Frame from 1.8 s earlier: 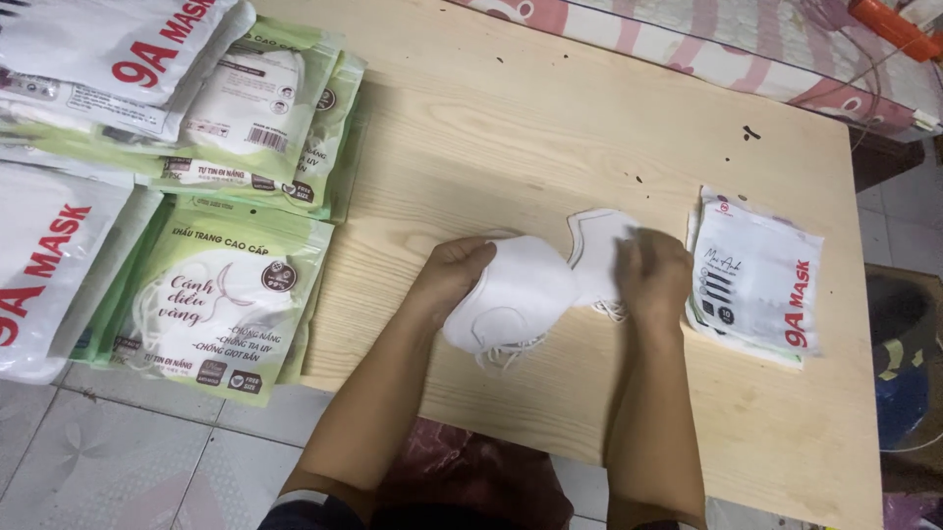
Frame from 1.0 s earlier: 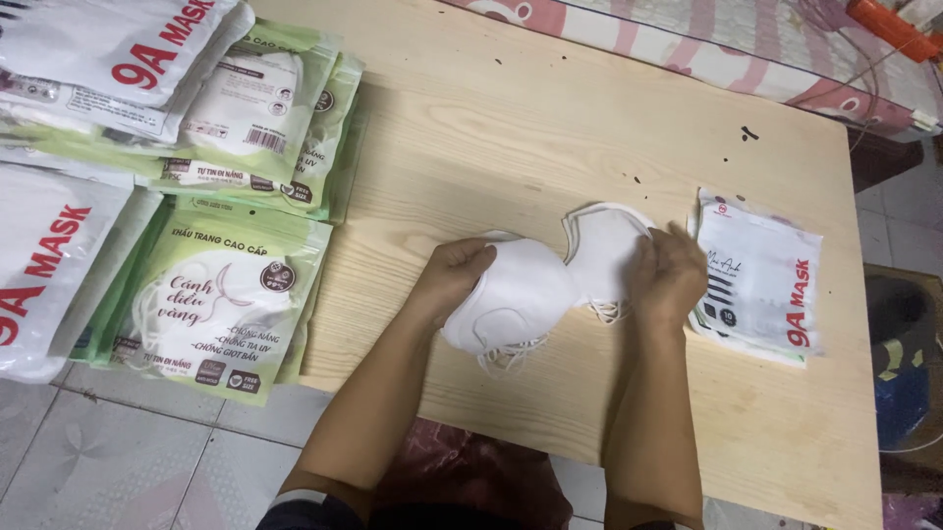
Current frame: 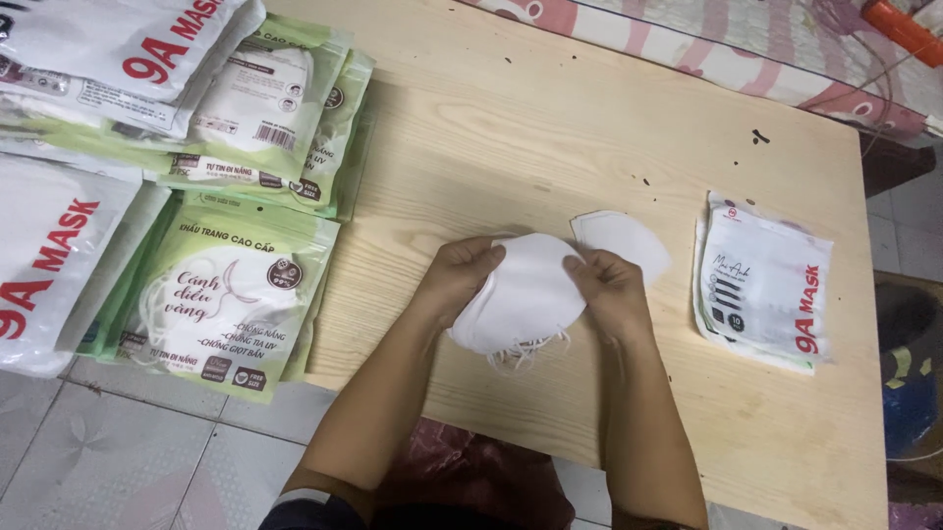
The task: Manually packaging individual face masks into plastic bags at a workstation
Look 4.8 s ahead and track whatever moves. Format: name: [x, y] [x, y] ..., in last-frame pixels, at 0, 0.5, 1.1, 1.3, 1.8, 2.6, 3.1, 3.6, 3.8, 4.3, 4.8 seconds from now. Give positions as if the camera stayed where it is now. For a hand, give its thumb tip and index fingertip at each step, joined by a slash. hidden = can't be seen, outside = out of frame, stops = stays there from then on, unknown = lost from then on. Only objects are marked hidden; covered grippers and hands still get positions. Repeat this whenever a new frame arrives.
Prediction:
white face mask: [620, 246] [620, 246] [618, 252] [634, 242] [541, 284] [521, 296] [524, 296] hidden hidden hidden hidden
white face mask: hidden hidden hidden hidden [615, 245] [615, 245] [622, 252] [569, 280] [536, 287] [529, 291] [525, 292]
right hand: [566, 253]/[568, 266] [617, 253]/[665, 230] [661, 243]/[665, 239] [701, 240]/[706, 240] [589, 251]/[593, 248] [611, 249]/[658, 223] [654, 242]/[664, 241] [607, 253]/[619, 246] [581, 257]/[593, 253] [612, 244]/[613, 246] [617, 257]/[661, 232]

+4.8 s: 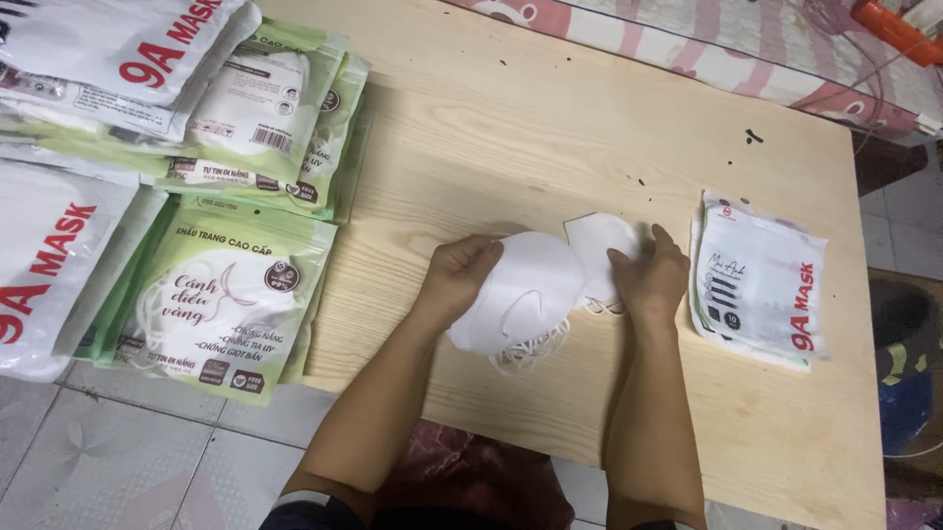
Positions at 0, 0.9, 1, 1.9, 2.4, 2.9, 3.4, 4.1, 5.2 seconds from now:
stack of white face masks: [516, 296] [512, 303] [512, 303] [516, 294] [515, 299] [512, 300] [515, 304] [476, 265] [521, 304]
white face mask: [601, 252] [542, 285] [535, 285] [521, 287] [519, 293] [518, 295] hidden hidden hidden
white face mask: hidden [615, 245] [615, 245] [615, 245] [605, 259] [622, 277] [535, 294] hidden hidden
small stack of white face masks: hidden hidden hidden hidden hidden hidden hidden [548, 291] [622, 265]
left hand: [498, 239]/[510, 247] [491, 239]/[506, 236] [492, 240]/[505, 236] [499, 243]/[506, 234] [501, 246]/[510, 231] [503, 252]/[514, 244] [503, 249]/[516, 247] [451, 218]/[460, 219] [505, 258]/[512, 245]
right hand: [612, 256]/[655, 231] [576, 259]/[590, 244] [565, 260]/[582, 242] [623, 244]/[649, 233] [618, 257]/[638, 241] [650, 246]/[682, 217] [564, 267]/[567, 254] [473, 336]/[480, 302] [626, 257]/[675, 218]

